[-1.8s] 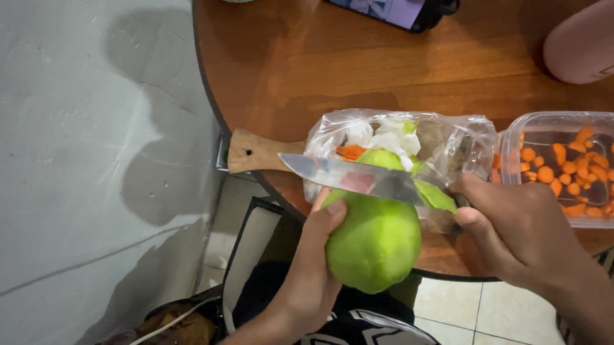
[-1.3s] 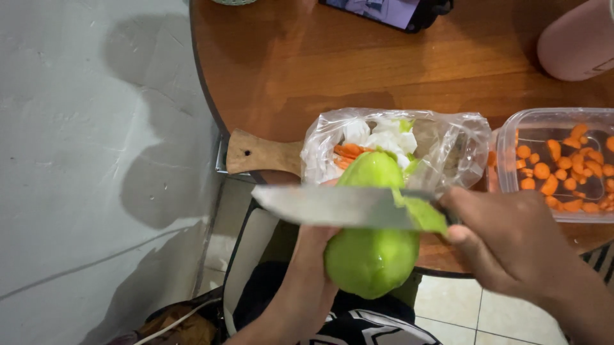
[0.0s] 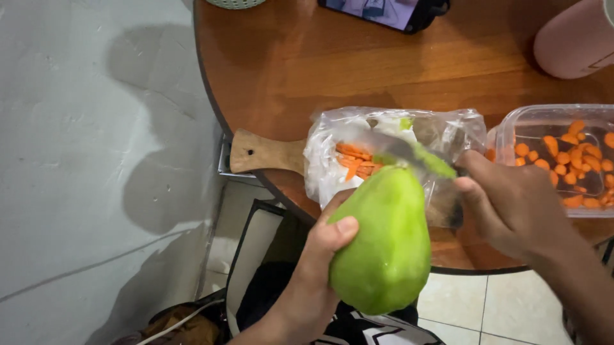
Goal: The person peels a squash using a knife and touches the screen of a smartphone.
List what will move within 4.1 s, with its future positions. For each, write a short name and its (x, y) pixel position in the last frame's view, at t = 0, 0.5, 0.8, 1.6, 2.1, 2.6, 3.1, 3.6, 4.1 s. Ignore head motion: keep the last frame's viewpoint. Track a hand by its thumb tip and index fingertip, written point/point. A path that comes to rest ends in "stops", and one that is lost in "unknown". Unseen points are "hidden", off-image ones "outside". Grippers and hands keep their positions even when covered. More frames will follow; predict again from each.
green chayote squash: (381, 241) (353, 190) (361, 184) (359, 187) (373, 191) (354, 183) (359, 184) (365, 197) (365, 210)
large steel kitchen knife: (389, 147) (357, 245) (327, 265) (333, 257) (320, 203) (335, 249) (337, 245) (350, 222) (358, 191)
left hand: (346, 217)/(382, 191) (298, 185)/(351, 170) (305, 176)/(371, 178) (304, 182)/(336, 171) (322, 186)/(336, 165) (300, 186)/(357, 172) (305, 185)/(352, 177) (317, 187)/(340, 174) (318, 193)/(343, 176)
right hand: (460, 180)/(467, 183) (470, 264)/(459, 245) (417, 272)/(435, 250) (419, 258)/(440, 245) (413, 240)/(428, 219) (425, 255)/(427, 232) (428, 248)/(446, 238) (445, 237)/(447, 226) (461, 223)/(436, 228)

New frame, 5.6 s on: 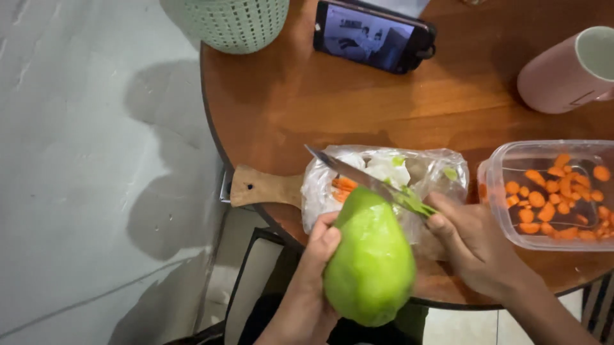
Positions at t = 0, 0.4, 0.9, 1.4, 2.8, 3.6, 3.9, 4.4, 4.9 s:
green chayote squash: (369, 259) (353, 247) (324, 244) (321, 242) (335, 225) (391, 213) (401, 224) (393, 220) (385, 219)
large steel kitchen knife: (365, 179) (398, 151) (369, 138) (366, 153) (455, 99) (377, 286) (380, 282) (375, 293) (378, 290)
left hand: (329, 233)/(356, 221) (309, 222)/(354, 203) (277, 223)/(326, 207) (272, 222)/(323, 207) (290, 230)/(317, 194) (347, 192)/(398, 182) (383, 253)/(380, 187) (357, 201)/(404, 193) (337, 206)/(388, 200)
right hand: (433, 213)/(433, 226) (458, 191)/(455, 236) (443, 203)/(448, 233) (436, 182)/(433, 227) (467, 206)/(465, 209) (473, 317)/(505, 292) (469, 306)/(506, 290) (460, 312)/(503, 295) (452, 304)/(476, 291)

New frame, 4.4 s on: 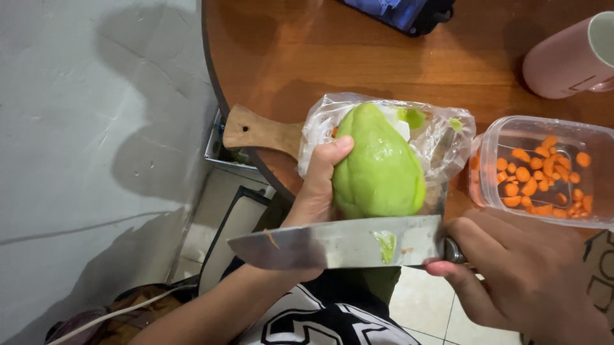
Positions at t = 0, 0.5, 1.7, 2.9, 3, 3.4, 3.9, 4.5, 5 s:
green chayote squash: (376, 165) (368, 167) (370, 176) (361, 180) (353, 175) (360, 189) (356, 194) (378, 199) (380, 186)
large steel kitchen knife: (347, 243) (351, 240) (333, 239) (327, 244) (332, 238) (326, 248) (345, 238) (331, 242) (325, 226)
left hand: (344, 136)/(390, 144) (323, 143)/(374, 153) (329, 162)/(380, 169) (317, 163)/(368, 177) (311, 168)/(364, 176) (318, 181)/(369, 190) (312, 178)/(368, 189) (339, 190)/(372, 168) (392, 255)/(363, 143)
right hand: (426, 263)/(468, 252) (419, 253)/(443, 245) (415, 256)/(441, 239) (416, 258)/(433, 243) (415, 255)/(439, 245) (419, 261)/(436, 246) (429, 255)/(451, 239) (432, 267)/(437, 240) (427, 261)/(445, 243)

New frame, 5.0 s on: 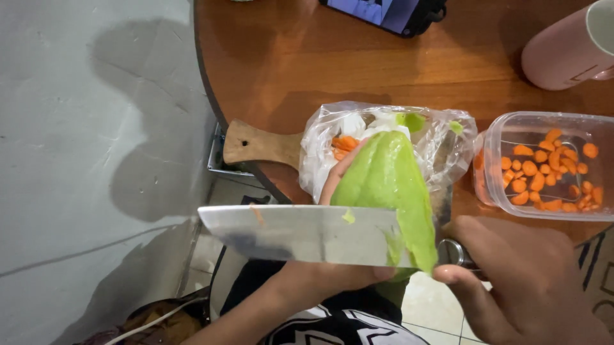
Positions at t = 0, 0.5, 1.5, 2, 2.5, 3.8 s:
green chayote squash: (382, 195) (375, 195) (345, 217) (352, 205) (362, 207) (356, 227)
large steel kitchen knife: (328, 235) (332, 229) (404, 130) (331, 232) (337, 223) (342, 174)
left hand: (397, 267)/(362, 150) (381, 251)/(352, 159) (343, 258)/(342, 170) (367, 267)/(344, 161) (381, 268)/(358, 164) (365, 254)/(359, 188)
right hand: (434, 268)/(451, 247) (430, 261)/(445, 240) (474, 163)/(465, 223) (433, 254)/(428, 233) (436, 248)/(441, 252) (418, 200)/(435, 206)

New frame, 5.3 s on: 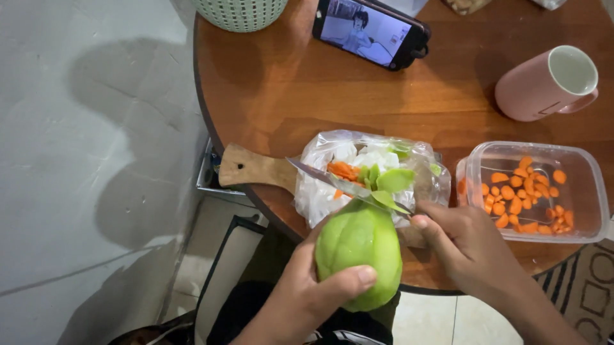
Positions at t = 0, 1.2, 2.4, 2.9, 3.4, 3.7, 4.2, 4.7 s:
green chayote squash: (359, 252) (360, 248) (354, 248) (260, 232) (199, 280) (200, 295) (288, 255) (324, 201)
large steel kitchen knife: (352, 189) (443, 72) (483, 62) (463, 118) (373, 210) (364, 217) (396, 84) (485, 30)
left hand: (364, 273)/(366, 218) (371, 299)/(366, 194) (305, 221)/(388, 238) (208, 266)/(281, 212) (132, 332)/(229, 236) outside/(232, 236) (275, 306)/(290, 214) (277, 208)/(330, 182)
right hand: (418, 218)/(422, 231) (415, 166)/(424, 167) (413, 170)/(447, 161) (432, 210)/(468, 212) (391, 279)/(414, 264) (402, 269)/(420, 265) (405, 177)/(429, 174) (483, 154)/(462, 177)

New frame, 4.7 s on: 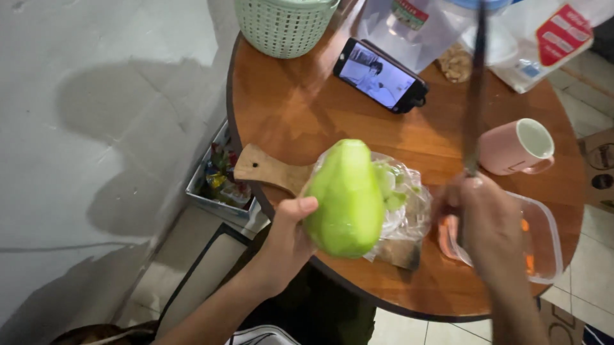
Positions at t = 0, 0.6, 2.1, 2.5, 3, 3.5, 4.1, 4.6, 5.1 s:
green chayote squash: (345, 199) (392, 203) (401, 224) (399, 225) (399, 223) (401, 225) (397, 213) (396, 219) (371, 235)
large steel kitchen knife: (476, 96) (352, 272) (382, 283) (379, 273) (361, 279) (365, 261) (351, 262) (355, 246) (386, 172)
left hand: (310, 196)/(348, 187) (369, 171)/(403, 199) (373, 186)/(416, 209) (367, 193)/(406, 217) (374, 199)/(409, 205) (367, 205)/(401, 206) (373, 192)/(389, 179) (387, 214)/(388, 180) (347, 217)/(357, 203)
right hand: (468, 182)/(449, 201) (421, 297)/(444, 275) (442, 299)/(480, 291) (439, 293)/(472, 283) (423, 292)/(466, 289) (435, 280)/(453, 266) (428, 282)/(444, 268) (428, 272)/(441, 267) (438, 232)/(437, 249)

